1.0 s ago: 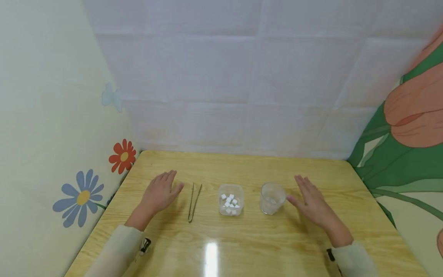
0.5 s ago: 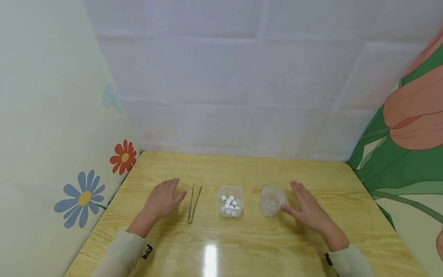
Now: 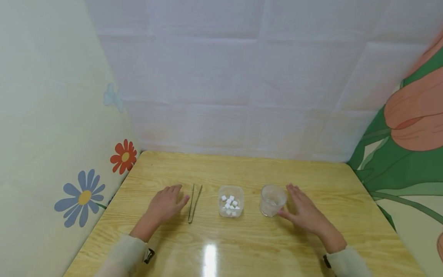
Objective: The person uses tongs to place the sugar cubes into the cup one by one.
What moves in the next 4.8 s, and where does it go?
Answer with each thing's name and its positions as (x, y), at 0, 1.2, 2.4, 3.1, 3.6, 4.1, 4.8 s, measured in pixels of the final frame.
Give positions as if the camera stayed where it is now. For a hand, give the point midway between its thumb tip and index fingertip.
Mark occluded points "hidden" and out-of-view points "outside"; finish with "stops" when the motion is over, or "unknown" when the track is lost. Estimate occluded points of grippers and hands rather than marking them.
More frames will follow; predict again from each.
metal tongs: (194, 203) (194, 203) (195, 200) (196, 195) (190, 189) (191, 186) (197, 184)
left hand: (185, 193) (193, 203) (195, 210) (188, 204) (183, 197) (187, 191) (194, 189)

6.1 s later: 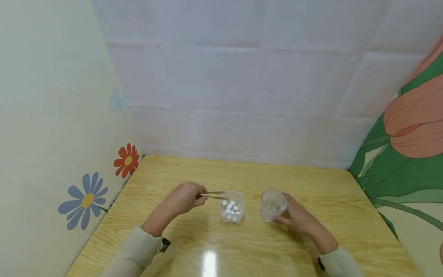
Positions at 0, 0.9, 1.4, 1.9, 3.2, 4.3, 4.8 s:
metal tongs: (211, 195) (217, 199) (221, 199) (224, 201) (225, 203) (225, 198) (221, 194)
left hand: (209, 199) (212, 205) (215, 203) (217, 203) (221, 203) (218, 199) (215, 199)

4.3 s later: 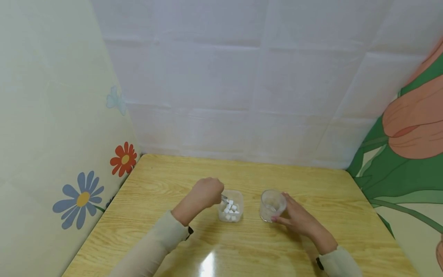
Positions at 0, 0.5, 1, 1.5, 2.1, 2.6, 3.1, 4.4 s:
metal tongs: (224, 198) (220, 194) (221, 194) (225, 192) (235, 191) (242, 191) (252, 192) (265, 197)
white sugar cube: (227, 200) (229, 197) (232, 196) (238, 193) (248, 193) (256, 194) (266, 195) (277, 202)
left hand: (217, 198) (214, 199) (216, 198) (221, 197) (231, 196) (239, 196) (248, 196) (261, 201)

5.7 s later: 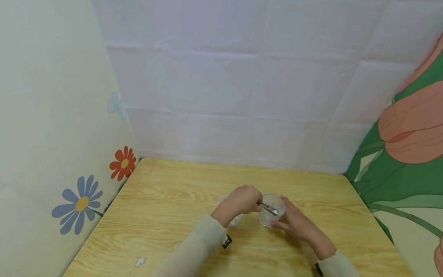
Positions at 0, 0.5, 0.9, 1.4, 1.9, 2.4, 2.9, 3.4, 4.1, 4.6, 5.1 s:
metal tongs: (267, 207) (268, 207) (268, 207) (266, 206) (260, 200) (252, 195) (237, 193) (229, 197) (224, 203) stops
left hand: (260, 210) (261, 211) (261, 211) (259, 208) (253, 204) (247, 200) (231, 198) (223, 201) (218, 206) stops

